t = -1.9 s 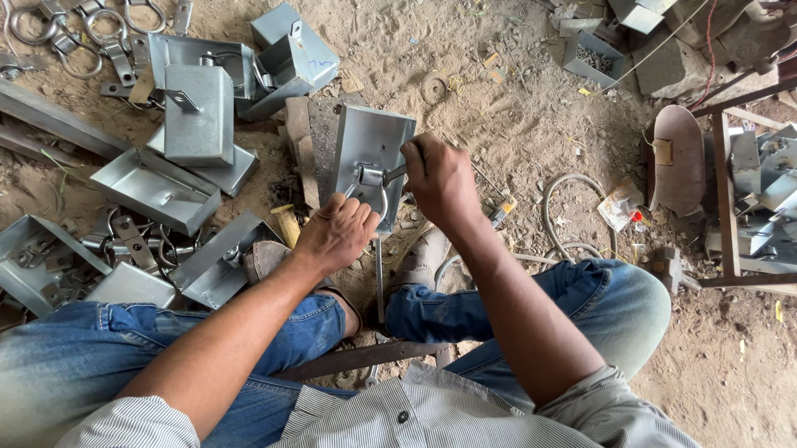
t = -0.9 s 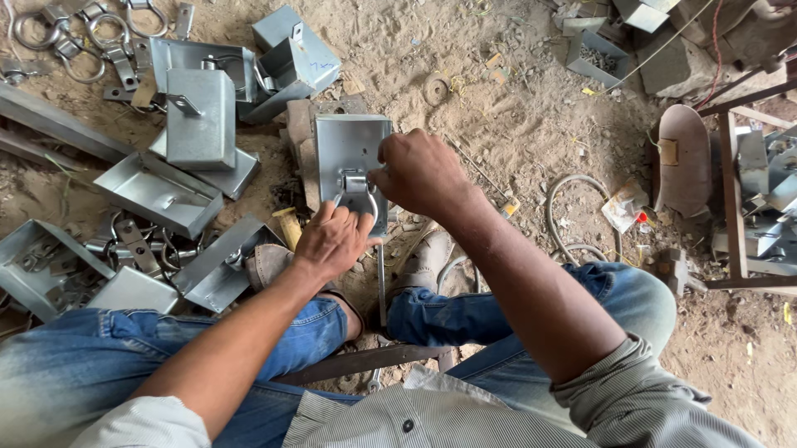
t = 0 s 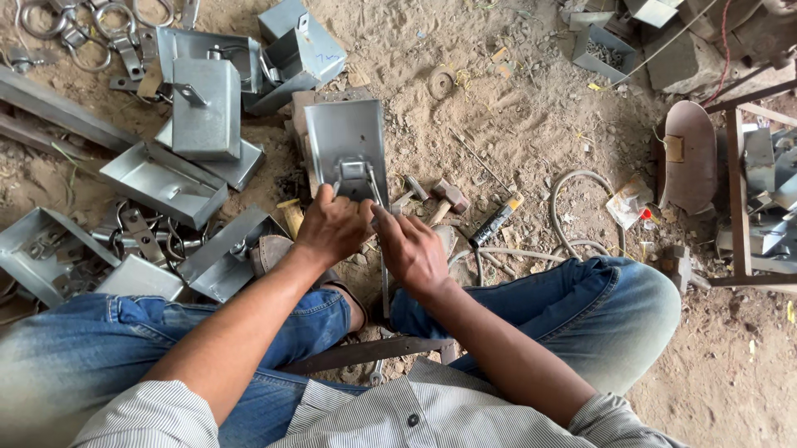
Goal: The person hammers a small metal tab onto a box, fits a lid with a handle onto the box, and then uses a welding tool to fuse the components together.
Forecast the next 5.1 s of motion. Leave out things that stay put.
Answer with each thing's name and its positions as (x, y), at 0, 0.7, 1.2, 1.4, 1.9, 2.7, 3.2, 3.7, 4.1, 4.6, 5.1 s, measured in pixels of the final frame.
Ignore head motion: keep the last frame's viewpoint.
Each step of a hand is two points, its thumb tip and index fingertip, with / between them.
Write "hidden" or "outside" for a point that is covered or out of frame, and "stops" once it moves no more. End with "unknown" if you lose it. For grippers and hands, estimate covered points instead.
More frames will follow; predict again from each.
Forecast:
small steel wrench: (375, 190) (389, 173) (381, 155) (381, 152) (373, 172) (382, 187) (391, 178) (385, 162) (379, 180) (380, 185) (383, 188)
left hand: (376, 223)/(358, 212) (387, 232)/(360, 218) (387, 232)/(358, 225) (386, 233)/(359, 225) (387, 233)/(359, 223) (384, 222)/(354, 221) (388, 230)/(358, 219) (389, 231)/(360, 221) (389, 230)/(359, 217) (360, 209)/(360, 220) (387, 204)/(368, 205)
right hand: (382, 231)/(378, 203) (394, 169)/(399, 182) (372, 126)/(371, 141) (376, 122)/(372, 136) (373, 152)/(380, 166) (401, 234)/(391, 195) (415, 191)/(402, 185) (389, 145)/(387, 158) (394, 194)/(391, 195) (401, 236)/(396, 190) (405, 232)/(394, 188)

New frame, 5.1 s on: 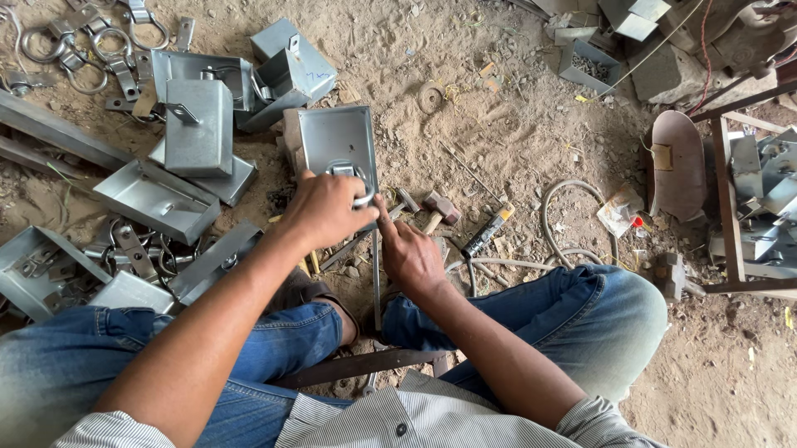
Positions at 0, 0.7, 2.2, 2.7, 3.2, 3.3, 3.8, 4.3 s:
galvanized metal box with ring handle: (339, 162) (339, 169) (340, 169) (344, 179) (339, 178) (338, 177) (337, 147) (330, 161)
small steel wrench: (372, 195) (368, 190) (381, 191) (398, 210) (444, 189) (427, 211) (420, 221) (420, 221)
left hand: (375, 211)/(357, 212) (345, 206)/(334, 92) (330, 122)/(328, 104) (359, 174)/(342, 168) (351, 240)/(349, 227) (352, 237)/(346, 229) (336, 158)/(325, 170) (272, 169)/(290, 162)
right hand: (395, 238)/(383, 195) (387, 238)/(375, 193) (389, 225)/(387, 188) (410, 222)/(402, 201) (446, 200)/(441, 183) (434, 214)/(429, 202) (415, 220)/(424, 202) (430, 213)/(434, 201)

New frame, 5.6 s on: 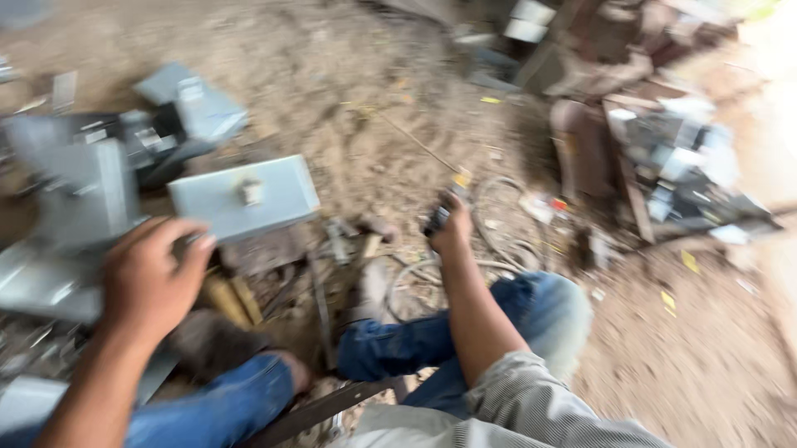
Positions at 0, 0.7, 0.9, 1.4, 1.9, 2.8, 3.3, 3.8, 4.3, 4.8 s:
yellow and black welding electrode holder: (446, 209) (474, 173) (434, 221) (373, 283) (370, 279) (378, 275) (374, 277) (374, 277) (395, 261) (401, 240)
left hand: (207, 241)/(199, 230) (288, 276)/(287, 256) (364, 330)/(364, 266) (356, 400)/(365, 308) (360, 410)/(376, 325) (361, 407)/(381, 324) (363, 405)/(380, 326) (361, 409)/(373, 319) (356, 402)/(370, 313) (240, 343)/(237, 295)
right hand: (445, 188)/(437, 195) (450, 190)/(461, 155) (406, 251)/(429, 202) (356, 306)/(373, 234) (359, 305)/(371, 250) (365, 302)/(379, 239) (364, 303)/(376, 246) (365, 305)/(378, 258) (374, 289)/(398, 224) (381, 266)/(403, 223)

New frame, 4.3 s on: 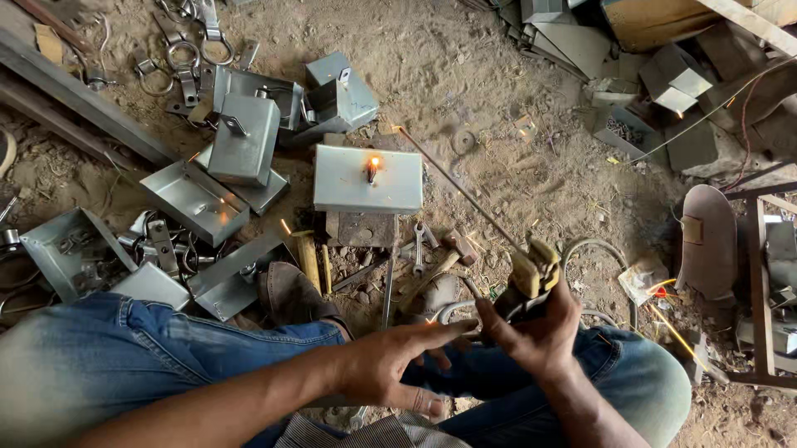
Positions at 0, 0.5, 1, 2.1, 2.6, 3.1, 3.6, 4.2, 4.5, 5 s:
yellow and black welding electrode holder: (529, 284) (542, 264) (556, 252) (564, 237) (564, 241) (564, 244) (560, 249) (547, 244) (543, 238) (535, 241)
small metal tab: hidden hidden hidden hidden hidden hidden hidden (285, 174) (311, 187) (333, 190)
left hand: (439, 408)/(465, 326) (332, 307)/(339, 262) (198, 236)/(182, 232) (92, 203)/(71, 221) (109, 280)/(99, 238) (100, 268)/(95, 252) (94, 234)/(78, 235) (271, 169)/(274, 166) (294, 178)/(309, 178) (325, 191)/(331, 188)
right hand: (483, 304)/(526, 249) (497, 284)/(532, 249) (506, 272)/(544, 246) (518, 251)/(553, 235) (514, 258)/(552, 235) (514, 260)/(550, 237) (510, 266)/(545, 242) (501, 261)/(533, 242) (500, 255)/(529, 235) (499, 252)/(522, 235)

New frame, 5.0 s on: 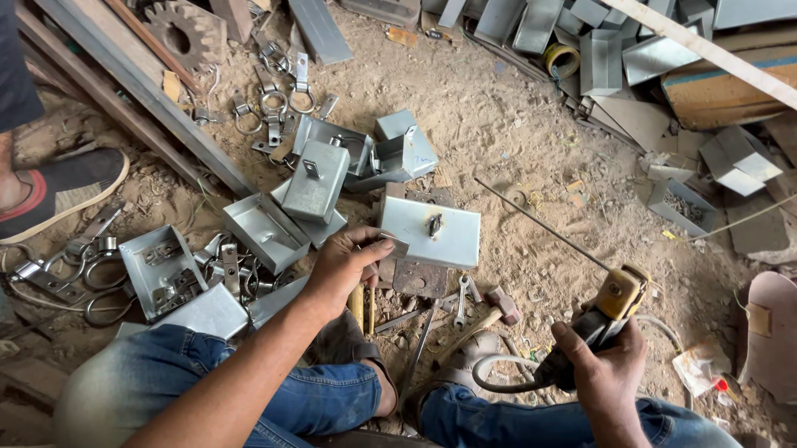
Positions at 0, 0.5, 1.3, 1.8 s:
yellow and black welding electrode holder: (598, 321) (607, 328) (594, 327) (541, 343)
small metal tab: (395, 245) (394, 243) (381, 251) (383, 257)
left hand: (388, 246)/(392, 243) (390, 255)/(391, 238) (377, 253)/(378, 254) (383, 265)/(380, 267)
right hand: (558, 327)/(583, 312) (562, 336)/(588, 318) (551, 342)/(576, 320) (502, 363)/(530, 337)

